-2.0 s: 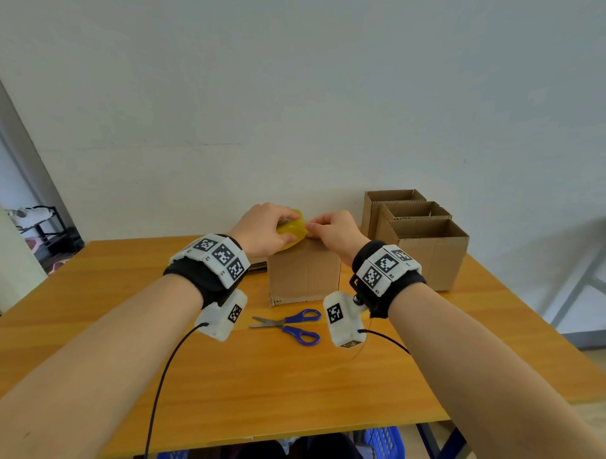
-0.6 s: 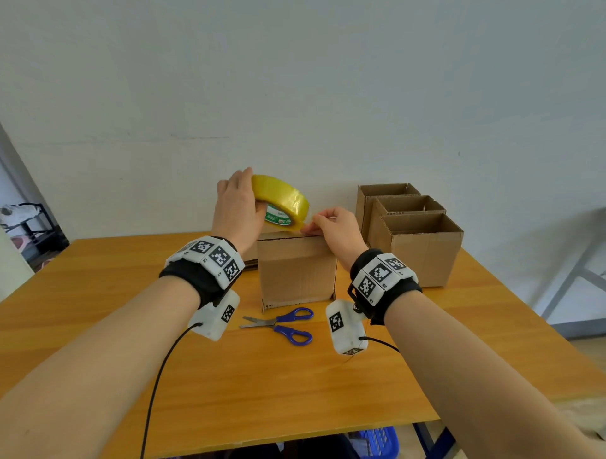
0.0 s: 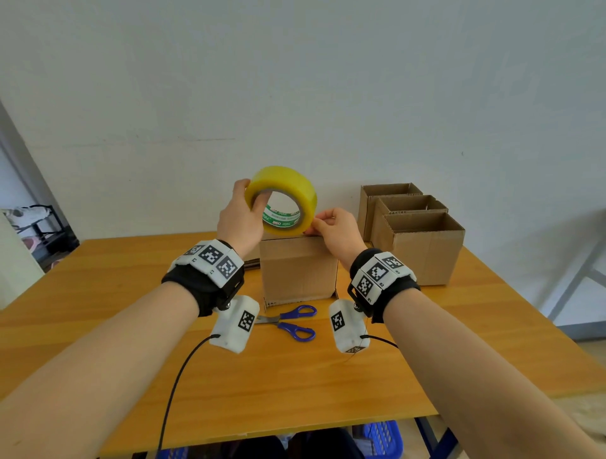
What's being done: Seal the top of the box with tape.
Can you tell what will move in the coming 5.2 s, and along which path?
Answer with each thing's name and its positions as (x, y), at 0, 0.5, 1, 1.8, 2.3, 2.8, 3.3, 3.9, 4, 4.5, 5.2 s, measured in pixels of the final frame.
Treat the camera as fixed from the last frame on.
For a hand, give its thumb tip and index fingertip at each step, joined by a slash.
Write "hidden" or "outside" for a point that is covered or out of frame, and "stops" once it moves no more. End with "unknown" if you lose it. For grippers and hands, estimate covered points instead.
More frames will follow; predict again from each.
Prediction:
yellow tape roll: (281, 202) (284, 205) (284, 206) (286, 206) (287, 206) (287, 206) (291, 205) (283, 207) (269, 206) (222, 216) (212, 236)
left hand: (267, 188)/(258, 187) (272, 201)/(259, 207) (265, 204)/(257, 206) (269, 197)/(258, 210) (270, 205)/(270, 219) (273, 213)/(266, 218) (279, 215)/(275, 222) (259, 206)/(251, 204) (248, 204)/(239, 201) (199, 208)/(195, 189) (190, 229)/(190, 214)
right hand: (314, 217)/(314, 218) (316, 218)/(316, 217) (345, 216)/(344, 214) (349, 230)/(346, 230) (337, 237)/(333, 245) (338, 249)/(342, 256) (294, 262)/(318, 214) (301, 269)/(309, 223) stops

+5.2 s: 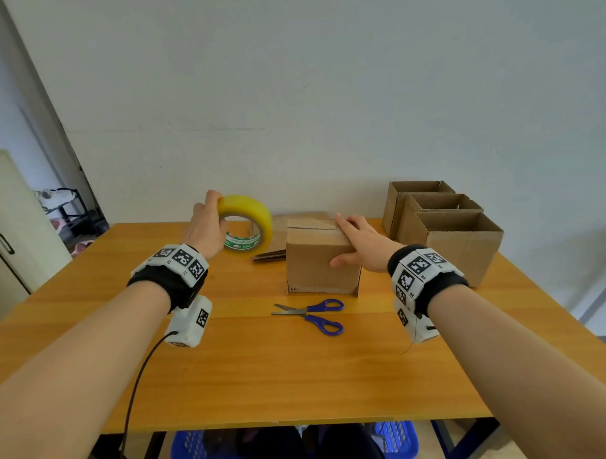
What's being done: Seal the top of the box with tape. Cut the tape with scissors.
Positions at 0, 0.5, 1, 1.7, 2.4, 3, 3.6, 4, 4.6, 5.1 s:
yellow tape roll: (242, 225) (250, 241) (247, 249) (242, 262) (251, 279) (250, 280) stops
blue-handled scissors: (311, 314) (311, 314) (311, 314) (311, 314) (311, 314) (310, 315) (316, 300) (303, 266) (296, 258) (298, 259)
small brown cardboard box: (323, 257) (322, 258) (315, 259) (316, 262) (312, 258) (303, 264) stops
left hand: (221, 217)/(222, 202) (233, 233)/(228, 221) (237, 239)/(232, 224) (264, 238)/(251, 244) (268, 255)/(275, 247) (264, 255)/(270, 243) (269, 254)/(265, 244) stops
right hand: (330, 261)/(337, 214) (327, 262)/(340, 206) (283, 254)/(283, 217) (290, 255)/(280, 236) (305, 250)/(301, 221) (324, 324)/(328, 304) (324, 304)/(325, 309) (301, 260)/(312, 293) (293, 255)/(301, 277) (298, 260)/(306, 278)

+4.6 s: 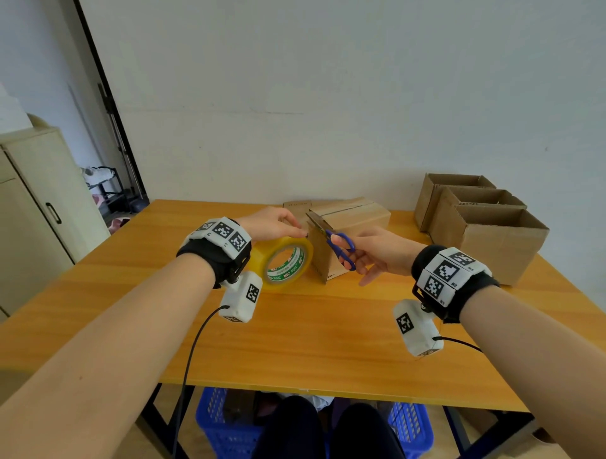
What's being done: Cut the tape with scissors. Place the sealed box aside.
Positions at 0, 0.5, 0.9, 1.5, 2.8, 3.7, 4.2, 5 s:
yellow tape roll: (282, 260) (281, 262) (279, 259) (263, 256) (265, 271) stops
blue-handled scissors: (332, 239) (335, 240) (331, 240) (342, 238) (330, 253) (330, 286) (333, 296) (331, 297)
left hand: (307, 233)/(301, 226) (305, 237)/(301, 227) (300, 242)/(302, 229) (285, 242)/(290, 229) (280, 241)/(313, 207) (288, 221)/(316, 217) (336, 239)/(316, 221) (313, 225)/(319, 205)
right hand: (330, 236)/(335, 259) (335, 241)/(341, 260) (330, 239)/(337, 262) (342, 242)/(346, 257) (322, 267)/(351, 276) (335, 306)/(357, 298) (347, 300)/(352, 294) (341, 287)/(344, 285)

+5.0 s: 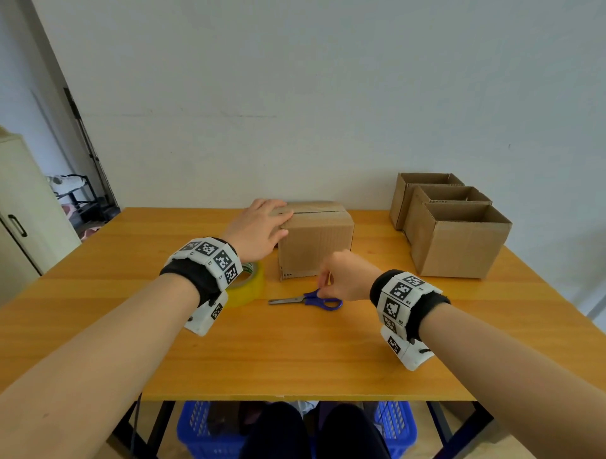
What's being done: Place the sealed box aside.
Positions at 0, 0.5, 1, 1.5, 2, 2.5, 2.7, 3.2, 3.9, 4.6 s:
small brown cardboard box: (315, 242) (311, 241) (314, 241) (314, 240) (326, 233) (356, 233) (361, 233) (375, 218) (370, 201) (364, 197)
left hand: (287, 228)/(293, 208) (288, 229)/(294, 205) (287, 231)/(289, 209) (293, 218)/(289, 237) (291, 205)/(305, 217) (319, 233)/(318, 224) (327, 236)/(323, 224) (341, 233)/(343, 216) (339, 220)/(339, 202) (338, 223)/(337, 204)
right hand: (317, 289)/(320, 287) (294, 217)/(292, 203) (330, 216)/(343, 203) (334, 212)/(341, 229) (357, 200)/(359, 218) (383, 240)/(388, 213) (387, 244)/(391, 214) (384, 233)/(412, 202) (375, 224)/(400, 204) (376, 221)/(394, 207)

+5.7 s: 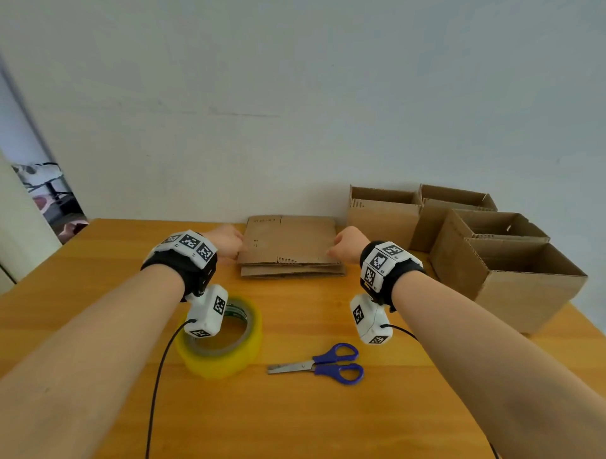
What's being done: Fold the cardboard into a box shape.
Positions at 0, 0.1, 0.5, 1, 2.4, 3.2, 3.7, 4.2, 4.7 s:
foldable brown cardboard box: (289, 240) (289, 239) (288, 231) (338, 252) (345, 279) (350, 286) (350, 286) (343, 283) (342, 289)
left hand: (244, 251)/(240, 240) (246, 251)/(238, 241) (244, 251)/(238, 237) (286, 276)/(281, 253) (307, 291)/(302, 253) (316, 242)/(308, 246) (320, 249)/(310, 248) (301, 273)/(292, 229) (307, 266)/(298, 232)
right hand: (329, 250)/(335, 245) (330, 251)/(335, 243) (329, 249)/(349, 222) (383, 259)/(407, 237) (376, 284)/(396, 249) (401, 249)/(385, 266) (393, 264)/(381, 262) (385, 260)/(375, 254) (375, 278)/(375, 248)

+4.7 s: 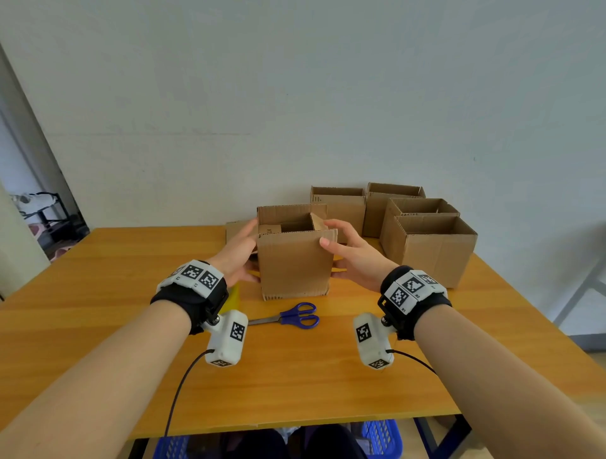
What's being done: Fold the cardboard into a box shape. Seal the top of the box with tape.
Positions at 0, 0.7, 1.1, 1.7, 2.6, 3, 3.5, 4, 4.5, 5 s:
yellow tape roll: (225, 300) (225, 300) (225, 300) (225, 300) (195, 260) (250, 215) (277, 211) (280, 213) (285, 214) (285, 194)
left hand: (271, 240)/(265, 217) (277, 239)/(262, 210) (272, 233)/(276, 230) (243, 259)/(239, 260) (233, 242)/(231, 231) (278, 216)/(279, 207) (293, 219)/(296, 206) (298, 210)/(288, 194) (268, 236)/(270, 215) (275, 194)/(261, 193)
right hand: (319, 243)/(321, 224) (314, 239)/(330, 210) (316, 232)/(312, 219) (293, 243)/(288, 225) (291, 246)/(286, 231) (290, 241)/(290, 224) (291, 210)/(289, 206) (297, 205)/(295, 203) (311, 209)/(308, 207) (318, 207)/(313, 210)

